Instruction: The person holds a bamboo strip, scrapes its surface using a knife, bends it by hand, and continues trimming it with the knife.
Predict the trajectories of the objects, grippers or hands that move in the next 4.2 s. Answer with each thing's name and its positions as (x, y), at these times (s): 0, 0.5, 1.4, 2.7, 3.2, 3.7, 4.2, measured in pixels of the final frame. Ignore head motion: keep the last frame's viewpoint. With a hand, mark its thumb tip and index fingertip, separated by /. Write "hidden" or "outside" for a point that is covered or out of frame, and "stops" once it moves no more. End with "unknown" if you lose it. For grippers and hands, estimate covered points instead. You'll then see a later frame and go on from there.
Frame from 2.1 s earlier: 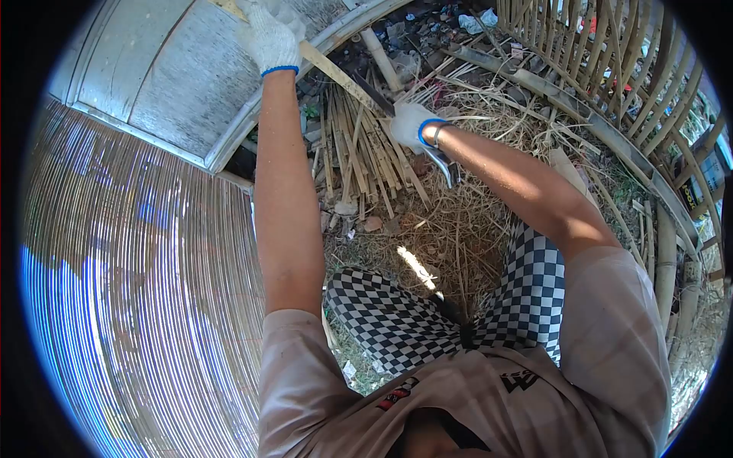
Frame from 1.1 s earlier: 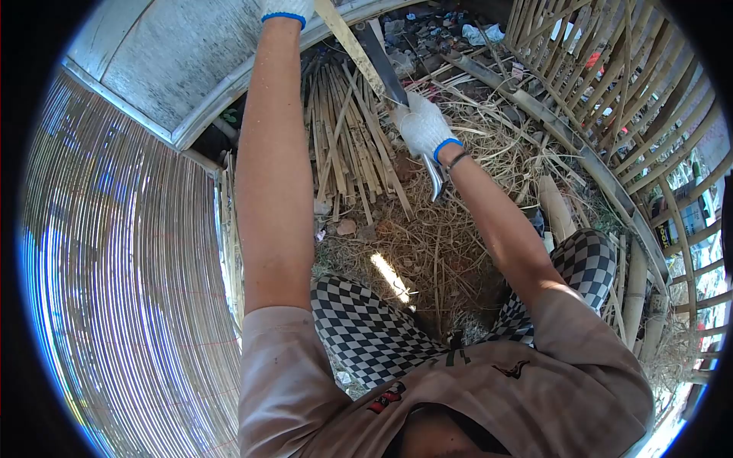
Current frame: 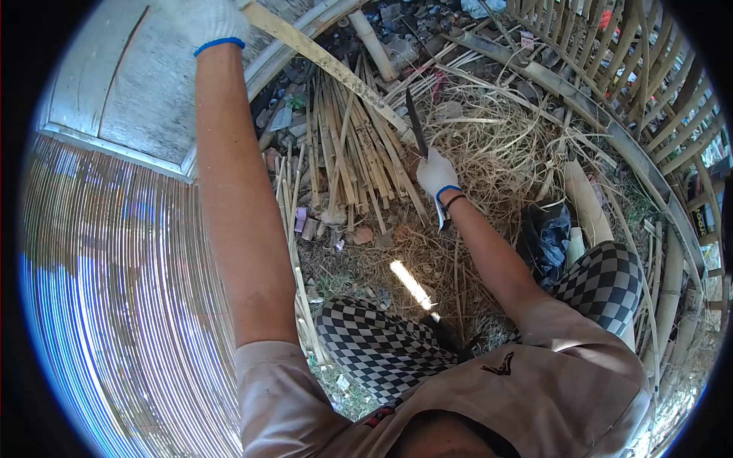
long flat bamboo strip: (275, 26) (223, 38) (251, 92) (226, 83) (247, 76) (246, 91) (238, 108)
dark-bladed knife with metal handle: (423, 149) (376, 122) (344, 95) (359, 132) (310, 88) (319, 90) (353, 124)
left hand: outside (146, 1)/(168, 1) (131, 20)/(163, 21) (126, 27)/(155, 23) (141, 5)/outside (137, 26)/(171, 18) (127, 49)/(155, 37)
right hand: (424, 161)/(428, 156) (378, 142)/(374, 142) (354, 121)/(365, 112) (363, 146)/(368, 136) (311, 106)/(321, 92) (324, 106)/(331, 98) (356, 138)/(367, 137)

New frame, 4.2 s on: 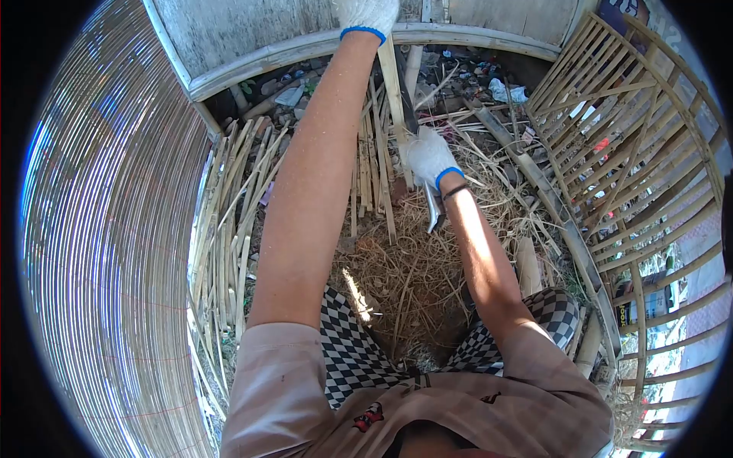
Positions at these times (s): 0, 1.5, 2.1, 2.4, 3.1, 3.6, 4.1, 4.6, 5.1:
long flat bamboo strip: (388, 60) (324, 72) (338, 66) (339, 66) (372, 52) (378, 40) (276, 55) (365, 95) (407, 111)
dark-bladed knife with metal handle: (412, 129) (408, 189) (402, 163) (409, 183) (416, 189) (417, 218) (418, 240) stops
left hand: outside outside/(268, 9) outside outside outside outside outside (202, 44)/(219, 37) (350, 86)/(362, 56)
right hand: (411, 140)/(413, 145) (402, 199)/(406, 200) (396, 174)/(401, 171) (403, 192)/(407, 193) (409, 200)/(414, 200) (410, 228)/(411, 233) (432, 196)/(443, 168) (512, 183)/(513, 162) (497, 194)/(485, 190)

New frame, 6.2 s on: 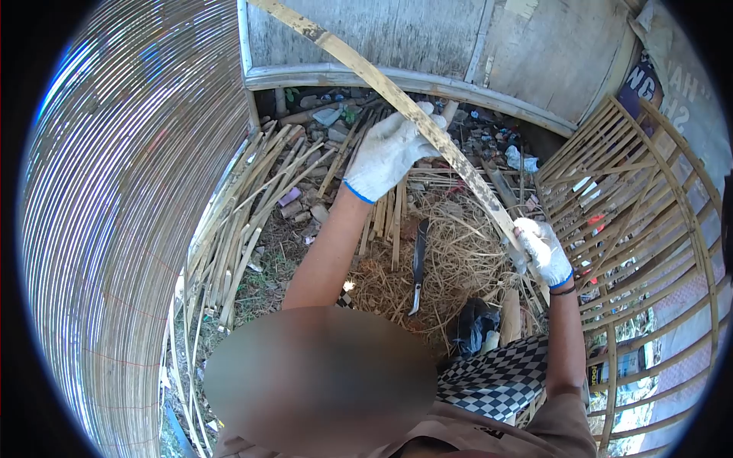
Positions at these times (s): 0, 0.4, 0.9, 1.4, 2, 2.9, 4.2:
long flat bamboo strip: (426, 124) (434, 125) (448, 148) (464, 177) (406, 215) (346, 230) (343, 210)
left hand: (411, 123)/(430, 109) (422, 119)/(435, 109) (405, 117)/(418, 102) (391, 122)/(407, 113) (344, 134)/(354, 154) (300, 162)/(305, 174) (306, 148)/(317, 153)
right hand: (517, 232)/(512, 232) (513, 232)/(511, 236) (514, 232)/(519, 215) (512, 231)/(519, 214) (416, 248)/(433, 254) (365, 253)/(374, 256) (354, 230)/(362, 236)

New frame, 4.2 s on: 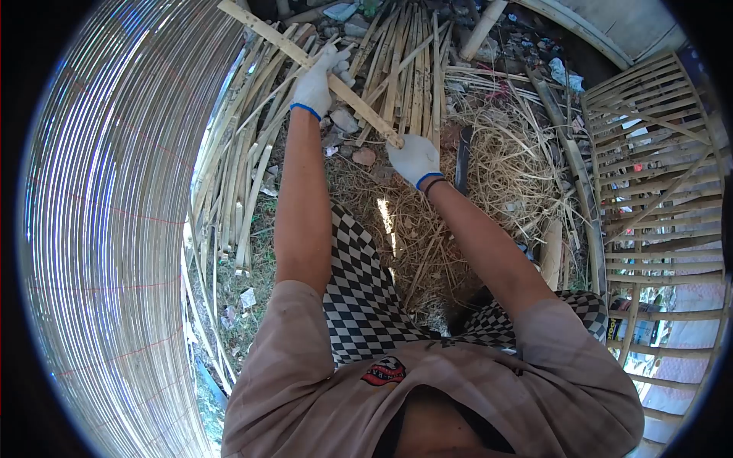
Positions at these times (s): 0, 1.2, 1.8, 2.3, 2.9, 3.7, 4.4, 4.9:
long flat bamboo strip: (372, 118) (293, 135) (271, 71) (263, 98) (298, 103) (371, 145) (395, 149) (401, 174)
left hand: (316, 43)/(332, 48) (213, 90)/(236, 98) (211, 35)/(227, 35) (200, 67)/(220, 66) (189, 50)/(214, 46) (174, 42)/(206, 37) (165, 25)/(205, 27) (127, 90)/(137, 82)
right hand: (388, 143)/(397, 149) (306, 143)/(315, 145) (278, 86)/(289, 88) (273, 107)/(281, 109) (313, 124)/(330, 117) (390, 171)/(404, 170) (397, 167)/(406, 166) (461, 202)/(469, 202)

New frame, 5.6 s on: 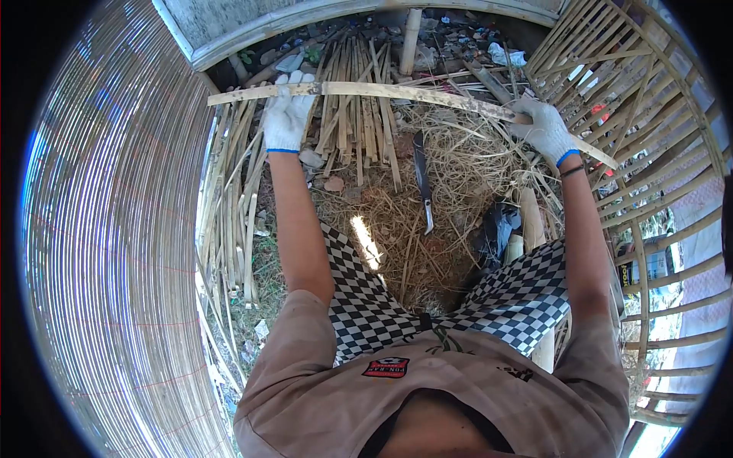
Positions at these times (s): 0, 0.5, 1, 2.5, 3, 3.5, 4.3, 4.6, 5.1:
long flat bamboo strip: (418, 94) (425, 102) (448, 105) (250, 65) (213, 98) (244, 62) (248, 72) (244, 74) (234, 82)
dark-bladed knife with metal handle: (423, 183) (423, 183) (423, 183) (420, 186) (417, 163) (352, 125) (357, 128) (373, 132) (362, 130)
left hand: (283, 86)/(286, 77) (303, 87)/(309, 90) (296, 96)/(293, 105) (276, 60)/(281, 56) (197, 91)/(228, 88) (256, 62)/(272, 62) (248, 69)/(265, 61) (232, 66)/(268, 64) (224, 72)/(258, 69)
right hand: (515, 128)/(518, 115) (527, 127)/(530, 118) (515, 126)/(526, 117) (419, 204)/(431, 196) (413, 175)/(419, 172) (354, 158)/(366, 149) (362, 155)/(371, 142) (377, 160)/(383, 152) (371, 157)/(375, 147)

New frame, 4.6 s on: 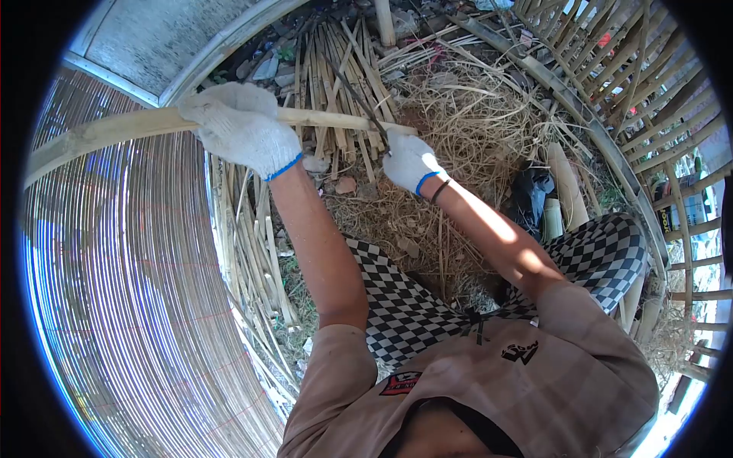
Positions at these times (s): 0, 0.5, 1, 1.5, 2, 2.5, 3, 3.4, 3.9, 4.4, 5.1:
long flat bamboo strip: (195, 117) (188, 130) (203, 112) (208, 101) (192, 125) (202, 100) (194, 131) (194, 127) (205, 122) (207, 117) (212, 119)
dark-bladed knife with metal handle: (376, 124) (362, 125) (397, 133) (417, 137) (439, 158) (387, 119) (320, 133) (323, 128) (329, 124) (381, 121) (384, 119)
left hand: (178, 115)/(220, 94) (173, 124)/(210, 104) (190, 115)/(222, 102) (179, 104)/(237, 104) (171, 120)/(217, 102) (178, 127)/(224, 92) (166, 152)/(217, 137) (171, 156)/(228, 134) (176, 147)/(232, 125) (171, 146)/(229, 127) (169, 155)/(233, 127)
right hand: (388, 154)/(392, 144) (380, 155)/(382, 142) (410, 159)/(413, 146) (422, 159)/(426, 155) (444, 176)/(447, 171) (397, 142)/(403, 139) (341, 161)/(351, 152) (338, 155)/(346, 146) (347, 149)/(355, 139) (386, 145)/(394, 142) (392, 141)/(397, 138)

